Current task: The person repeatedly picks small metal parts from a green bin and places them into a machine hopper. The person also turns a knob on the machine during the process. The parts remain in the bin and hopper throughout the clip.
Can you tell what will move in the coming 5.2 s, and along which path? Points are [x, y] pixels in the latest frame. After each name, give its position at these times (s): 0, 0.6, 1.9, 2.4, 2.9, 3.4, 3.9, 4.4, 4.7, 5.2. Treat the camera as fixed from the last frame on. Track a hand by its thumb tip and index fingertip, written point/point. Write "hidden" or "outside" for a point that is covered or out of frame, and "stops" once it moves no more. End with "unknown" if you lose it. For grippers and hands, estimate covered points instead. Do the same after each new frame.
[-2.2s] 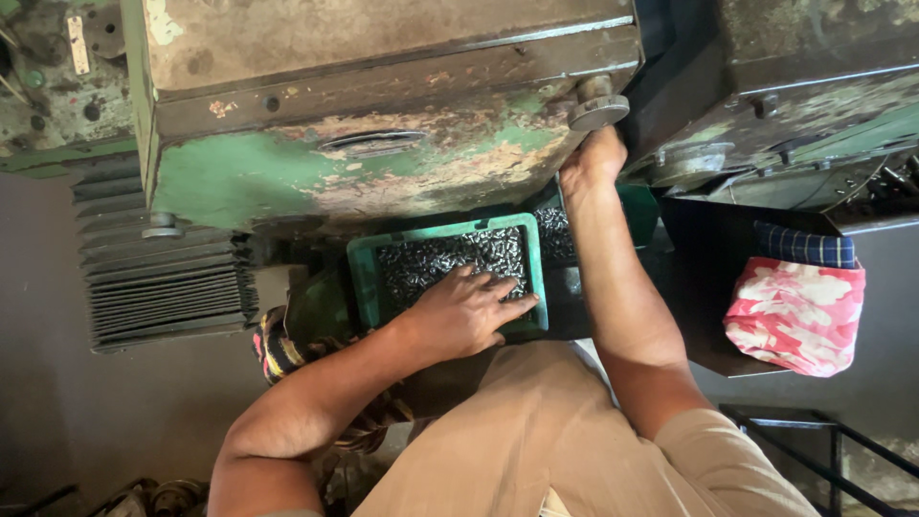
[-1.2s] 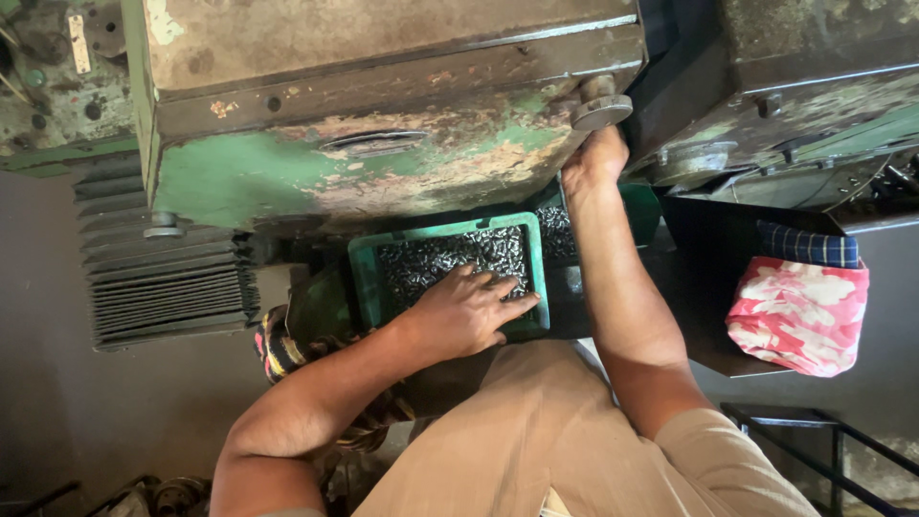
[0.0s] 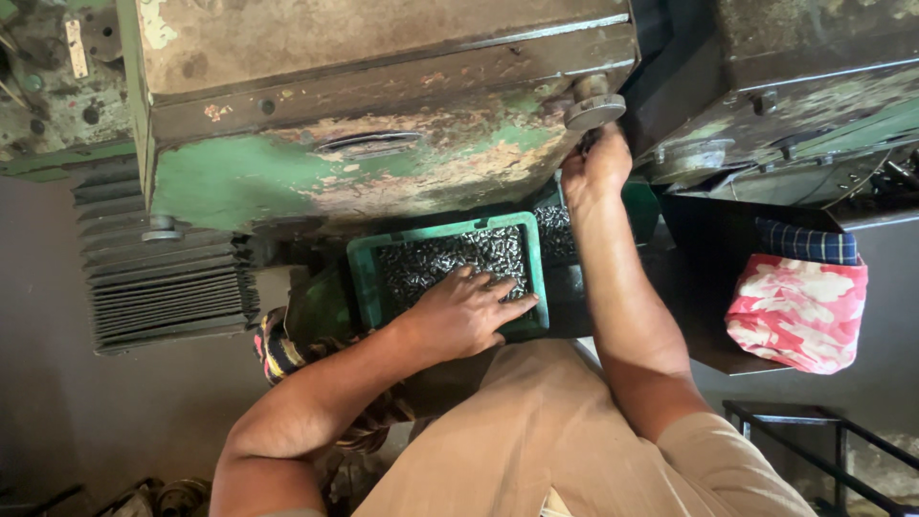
left hand: [500, 347]/[532, 299] [500, 348]/[531, 298] [490, 322]/[519, 277] [484, 304]/[509, 256] [494, 335]/[528, 287] [487, 336]/[519, 289] [485, 336]/[517, 289] [481, 333]/[513, 284] [478, 330]/[511, 282] [474, 324]/[506, 273]
right hand: [606, 113]/[594, 103] [603, 109]/[594, 92] [593, 98]/[583, 90] [588, 104]/[581, 97] [593, 127]/[581, 112] [597, 121]/[587, 108] [596, 115]/[592, 104] [587, 114]/[581, 97] stops

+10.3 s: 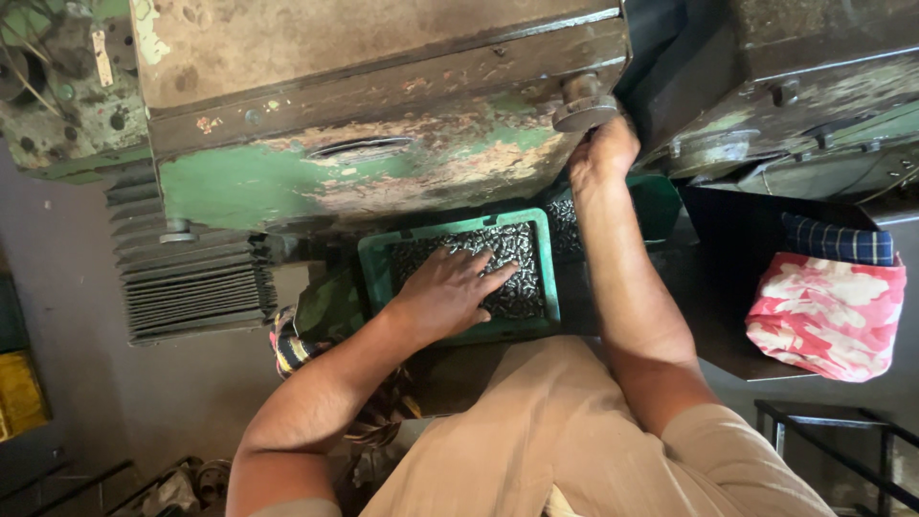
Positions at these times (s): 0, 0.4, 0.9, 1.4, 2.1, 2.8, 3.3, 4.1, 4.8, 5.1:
right hand: [602, 98]/[602, 88] [614, 112]/[604, 102] [608, 104]/[600, 91] [619, 100]/[608, 92] [603, 98]/[599, 85] [601, 95]/[599, 84] [603, 96]/[601, 86] [615, 97]/[603, 95] [600, 113]/[598, 97] [618, 102]/[608, 91]

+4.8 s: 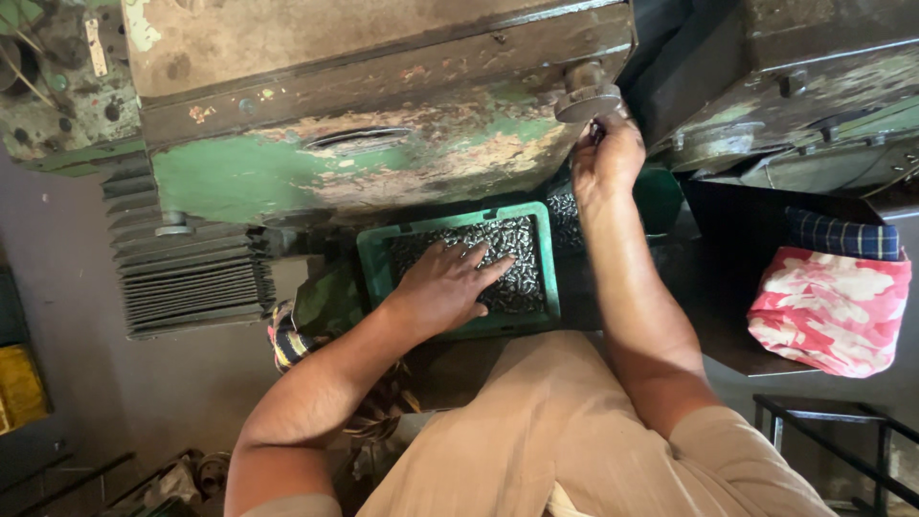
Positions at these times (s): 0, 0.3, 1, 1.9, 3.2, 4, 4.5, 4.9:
right hand: [602, 106]/[600, 88] [621, 94]/[611, 83] [615, 97]/[608, 84] [609, 89]/[603, 76] [619, 107]/[608, 104] [619, 95]/[611, 83] [610, 95]/[605, 78] [609, 89]/[605, 78]

